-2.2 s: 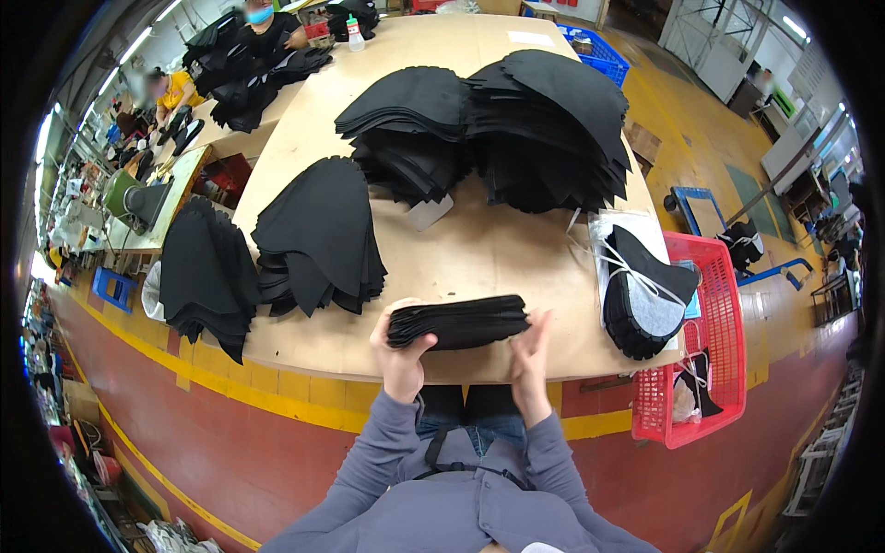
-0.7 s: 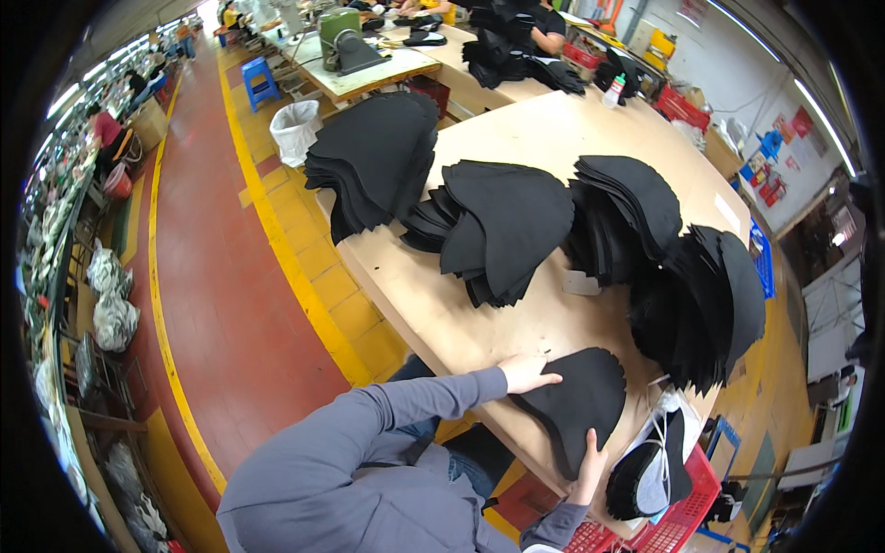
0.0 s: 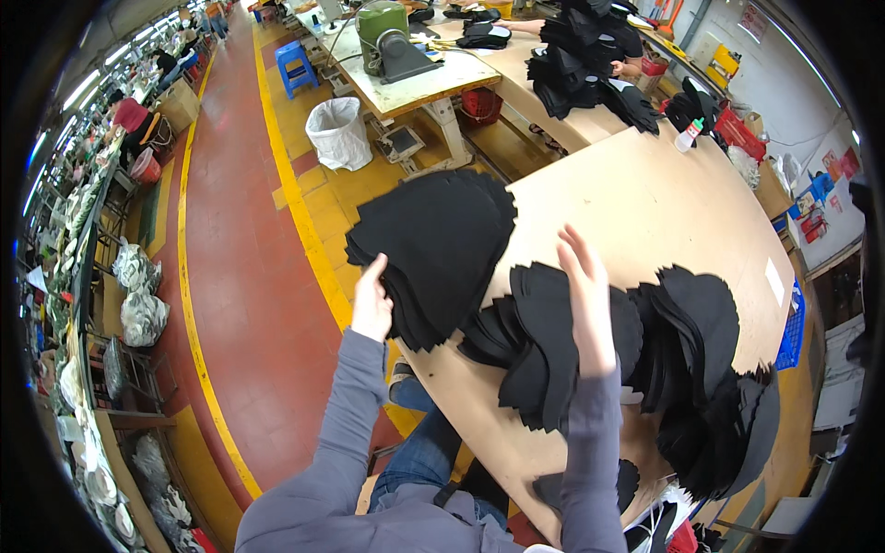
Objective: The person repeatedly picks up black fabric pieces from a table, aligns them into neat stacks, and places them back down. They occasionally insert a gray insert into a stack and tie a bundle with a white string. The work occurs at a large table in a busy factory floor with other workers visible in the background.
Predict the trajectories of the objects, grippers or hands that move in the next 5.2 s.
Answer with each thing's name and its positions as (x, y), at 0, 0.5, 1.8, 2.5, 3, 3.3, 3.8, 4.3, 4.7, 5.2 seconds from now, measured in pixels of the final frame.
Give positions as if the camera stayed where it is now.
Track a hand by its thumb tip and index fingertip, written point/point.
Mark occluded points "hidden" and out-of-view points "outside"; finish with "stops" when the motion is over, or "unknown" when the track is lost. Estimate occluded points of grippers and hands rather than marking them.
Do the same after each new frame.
thick stack of black fabric pieces with gray inserts: (433, 246) (421, 249) (328, 207) (425, 135) (449, 117) (446, 146) (418, 267) (348, 296) (401, 342) (354, 306)
left hand: (389, 257)/(392, 253) (407, 303)/(412, 296) (332, 249)/(353, 226) (319, 63)/(363, 38) (396, 129)/(410, 105) (378, 151)/(388, 119) (381, 254)/(428, 269) (380, 262)/(444, 283) (377, 291)/(433, 307) (381, 267)/(440, 285)
right hand: (562, 251)/(572, 232) (456, 249)/(494, 221) (417, 240)/(470, 195) (608, 242)/(592, 190) (578, 230)/(555, 186) (575, 248)/(547, 203) (464, 288)/(504, 277) (366, 224)/(373, 133) (398, 108)/(377, 115) (438, 162)/(425, 157)

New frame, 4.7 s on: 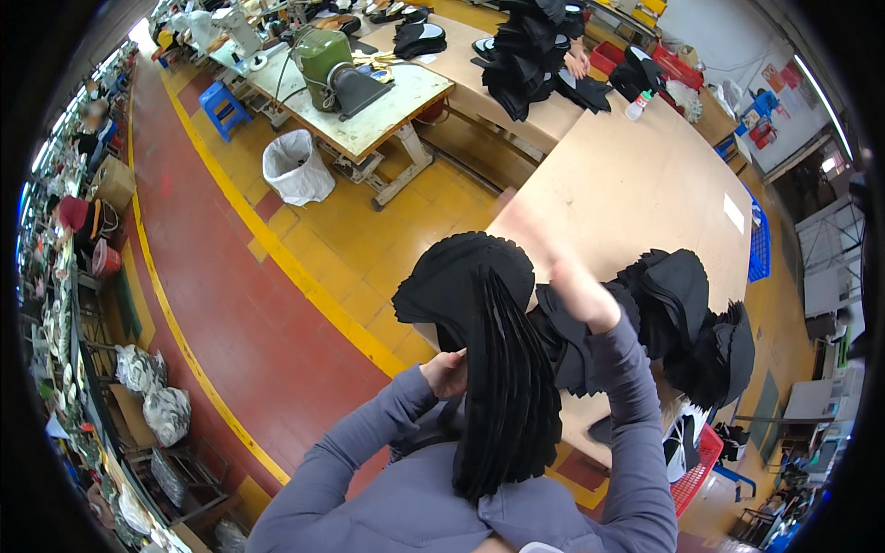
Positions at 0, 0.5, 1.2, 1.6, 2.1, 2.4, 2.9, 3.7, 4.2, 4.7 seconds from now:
thick stack of black fabric pieces with gray inserts: (506, 387) (512, 398) (351, 391) (357, 382) (357, 375) (361, 380) (358, 376) (345, 385) (358, 368) (415, 349)
black fabric piece with gray insert: hidden hidden (462, 297) (465, 292) (399, 340) (371, 377) (366, 368) hidden hidden hidden
black fabric piece with gray insert: hidden hidden hidden hidden (483, 276) (469, 288) (462, 300) (361, 363) hidden hidden
black fabric piece with gray insert: hidden hidden hidden hidden hidden hidden hidden (465, 286) (399, 342) (453, 341)
left hand: (465, 355)/(500, 346) (474, 345)/(511, 338) (333, 368)/(351, 357) (347, 358)/(366, 336) (375, 327)/(406, 315) (363, 339)/(385, 338) (356, 337)/(390, 308) (351, 346)/(369, 338) (383, 337)/(407, 312) (435, 320)/(474, 319)
right hand: (528, 294)/(478, 269) (525, 288)/(515, 286) (501, 295)/(527, 272) (504, 287)/(520, 269) (445, 410)/(413, 340) (512, 284)/(540, 264) (481, 318)/(497, 296) (511, 279)/(530, 264) (429, 415)/(442, 403) (555, 393)/(567, 305)

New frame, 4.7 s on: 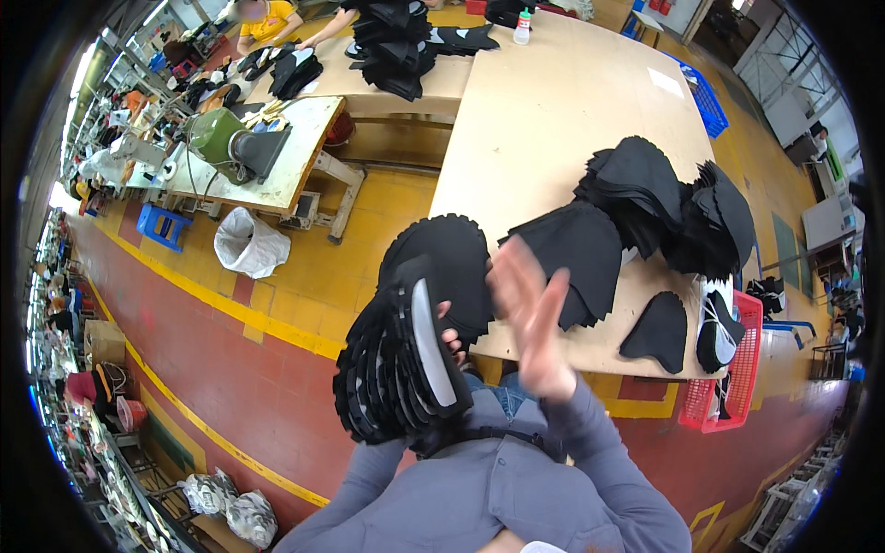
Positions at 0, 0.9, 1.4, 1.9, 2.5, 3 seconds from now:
thick stack of black fabric pieces with gray inserts: (401, 362) (623, 317) (584, 358) (597, 346) (601, 343) (595, 336)
left hand: (405, 327)/(442, 308) (587, 323)/(583, 296) (578, 378)/(570, 364) (603, 384)/(564, 333) (602, 365)/(558, 325) (577, 350)/(573, 337)
right hand: (523, 355)/(500, 260) (685, 402)/(665, 331) (645, 324)/(627, 315) (633, 323)/(616, 306) (696, 380)/(716, 352) (590, 388)/(605, 347)

